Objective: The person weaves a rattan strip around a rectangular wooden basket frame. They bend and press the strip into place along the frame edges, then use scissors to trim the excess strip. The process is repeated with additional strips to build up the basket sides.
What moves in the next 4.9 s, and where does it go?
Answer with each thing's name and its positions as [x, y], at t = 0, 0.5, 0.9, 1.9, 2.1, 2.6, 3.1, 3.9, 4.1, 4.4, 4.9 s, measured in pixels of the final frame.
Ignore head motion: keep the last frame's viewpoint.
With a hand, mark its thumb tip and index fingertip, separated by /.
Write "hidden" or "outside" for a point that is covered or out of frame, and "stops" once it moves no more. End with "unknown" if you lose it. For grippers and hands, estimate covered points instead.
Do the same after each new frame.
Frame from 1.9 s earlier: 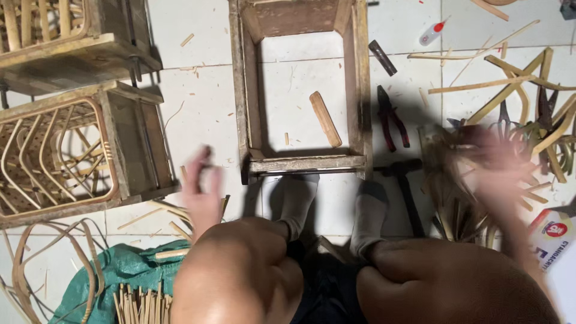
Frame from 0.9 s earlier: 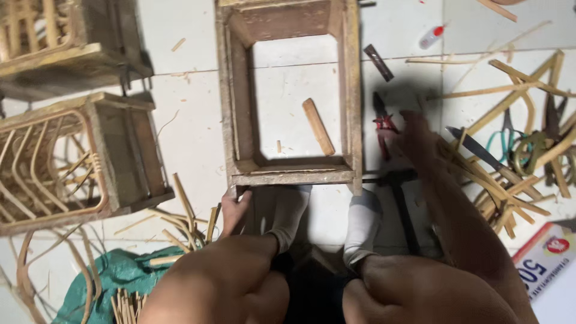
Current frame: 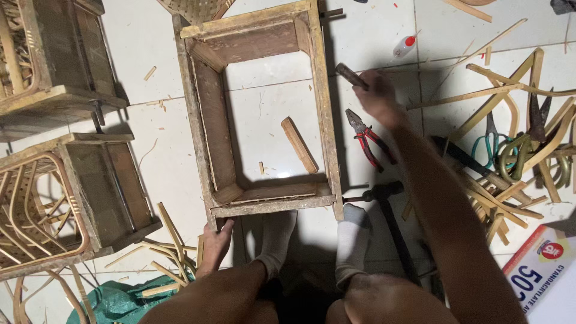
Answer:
dark metal socket wrench: [351, 76] [388, 193] [377, 195] [355, 193] hidden hidden hidden hidden hidden [366, 191] [365, 31]
rectangular wooden mold frame: [261, 112] [258, 109] [264, 107] [264, 99] [261, 104] [262, 107] [269, 107] [270, 106] [266, 108] [249, 114] [249, 114]
left hand: [229, 220]/[221, 217] [230, 214]/[220, 215] [230, 210]/[229, 208] [233, 211]/[223, 198] [232, 212]/[223, 198] [238, 210]/[226, 203] [239, 213]/[229, 201] [242, 210]/[232, 202] [240, 209]/[230, 199] [208, 216]/[188, 183] [175, 44]/[190, 57]
right hand: [352, 87]/[359, 83] [403, 200]/[397, 186] [390, 198]/[383, 187] [363, 191]/[357, 183] [354, 200]/[345, 188] [362, 190]/[363, 189] [350, 197]/[352, 188] [356, 193]/[360, 190] [349, 203]/[352, 199] [386, 187]/[381, 172] [370, 44]/[371, 35]

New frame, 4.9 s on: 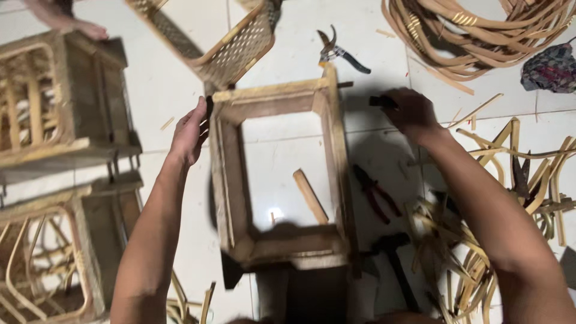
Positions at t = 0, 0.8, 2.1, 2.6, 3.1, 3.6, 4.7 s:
dark metal socket wrench: [382, 101] [345, 83] [338, 75] [340, 79] hidden hidden hidden
rectangular wooden mold frame: [282, 176] [287, 170] [285, 170] [285, 176] [282, 176] [281, 182] [294, 187]
left hand: [202, 100]/[211, 107] [215, 93]/[222, 103] [210, 90]/[216, 103] [211, 92]/[215, 104] [215, 91]/[219, 101] [211, 98]/[217, 106] [211, 88]/[218, 98]
right hand: [382, 108]/[383, 99] [340, 95]/[335, 81] [335, 85]/[342, 79] [336, 92]/[342, 87] [342, 100]/[345, 96] [336, 97]/[340, 95] [342, 92]/[358, 94]

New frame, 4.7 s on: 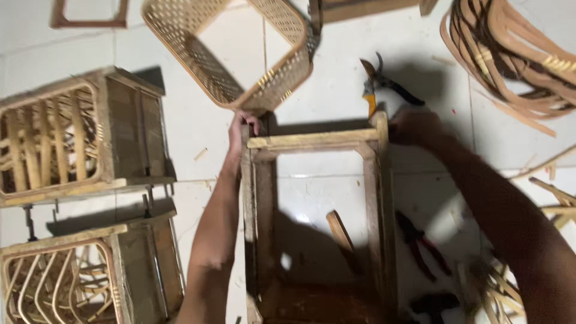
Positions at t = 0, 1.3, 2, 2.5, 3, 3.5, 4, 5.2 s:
dark metal socket wrench: hidden [426, 139] [451, 285] [452, 275] stops
wooden wedge block: [344, 241] [344, 241] [335, 255] [353, 313] [353, 307] [349, 305] [361, 310] [364, 321]
rectangular wooden mold frame: [320, 229] [315, 230] [315, 230] [297, 224] [303, 220] [304, 223] [310, 224] [312, 257]
left hand: [243, 117]/[250, 127] [218, 125]/[223, 125] [343, 236]/[335, 234] outside/[353, 304] outside/[355, 300] outside/[357, 302] outside/[351, 302] [253, 264]/[249, 254]
right hand: [381, 132]/[399, 136] [422, 151]/[426, 140] [463, 307]/[475, 304] outside/[371, 313] [364, 309]/[368, 276] [362, 313]/[380, 282] [375, 305]/[391, 268] [452, 287]/[455, 278]

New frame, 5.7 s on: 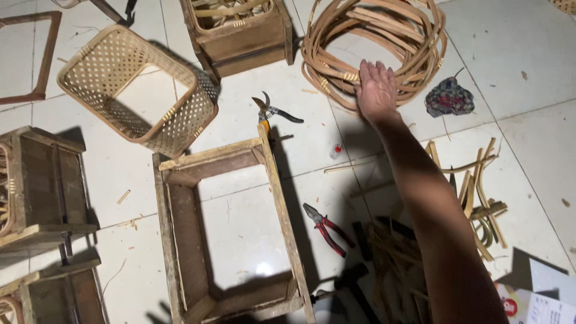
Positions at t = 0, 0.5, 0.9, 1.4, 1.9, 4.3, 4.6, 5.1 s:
rattan hoop: hidden [357, 25] [263, 86] [527, 89] [531, 174] stops
rattan hoop: hidden hidden hidden hidden hidden [37, 265] outside outside
rattan hoop: hidden hidden hidden hidden hidden [307, 45] [204, 158] [201, 217]
left hand: [149, 304]/[149, 302] [154, 293]/[156, 282] [212, 216]/[210, 194] [222, 251]/[220, 233] [250, 250]/[246, 233] outside outside [122, 323]/[97, 305]
right hand: [361, 83]/[364, 71] [354, 101]/[346, 93] [304, 195]/[286, 187] [476, 161]/[473, 156] [385, 100]/[388, 85] [354, 99]/[344, 89] [285, 183]/[274, 176] [265, 205]/[251, 178]

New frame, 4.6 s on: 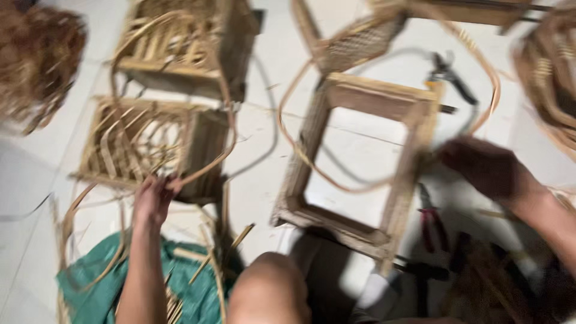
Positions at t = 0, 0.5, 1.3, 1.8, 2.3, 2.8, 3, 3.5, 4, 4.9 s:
rattan hoop: [173, 101] [184, 98] stops
rattan hoop: [389, 97] [339, 144] [376, 153] [380, 150] [379, 147] [369, 144] [372, 144] [365, 157] [367, 154] [363, 145]
left hand: [162, 179]/[163, 179] [249, 177]/[244, 153] [313, 209]/[309, 196] [299, 217]/[317, 197] [308, 220]/[308, 198] [308, 219]/[309, 200] [303, 212]/[312, 199] [294, 207]/[312, 200] [297, 229]/[313, 201] [305, 204]/[312, 184]
right hand: [448, 166]/[442, 153] [408, 171]/[411, 141] [443, 168]/[462, 155] [452, 156]/[460, 152] [444, 153]/[454, 153] [428, 143]/[438, 141] [422, 146]/[434, 148] [425, 157]/[434, 162] [421, 165]/[430, 168] [377, 80]/[385, 82]

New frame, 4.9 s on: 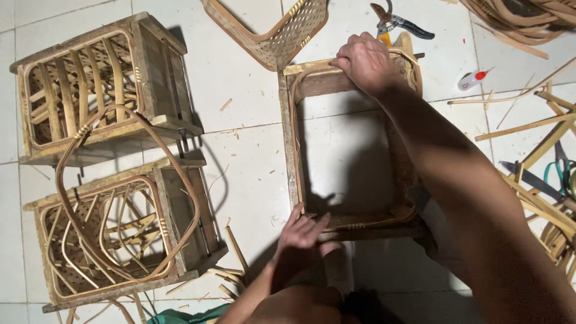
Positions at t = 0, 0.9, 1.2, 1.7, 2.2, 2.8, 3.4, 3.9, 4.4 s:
left hand: [328, 229]/[324, 206] [296, 85]/[283, 83] [298, 81]/[278, 68] [365, 72]/[372, 64] [381, 66]/[386, 53] [380, 61]/[383, 54] [352, 64]/[361, 50] [352, 61]/[363, 49] [331, 236]/[330, 224]
right hand: [332, 63]/[340, 60] [342, 63]/[345, 57] [397, 61]/[405, 39] [415, 97]/[429, 72] [410, 100]/[428, 71] [398, 108]/[421, 83] [399, 105]/[418, 77] [399, 97]/[410, 75] [392, 119]/[419, 103]

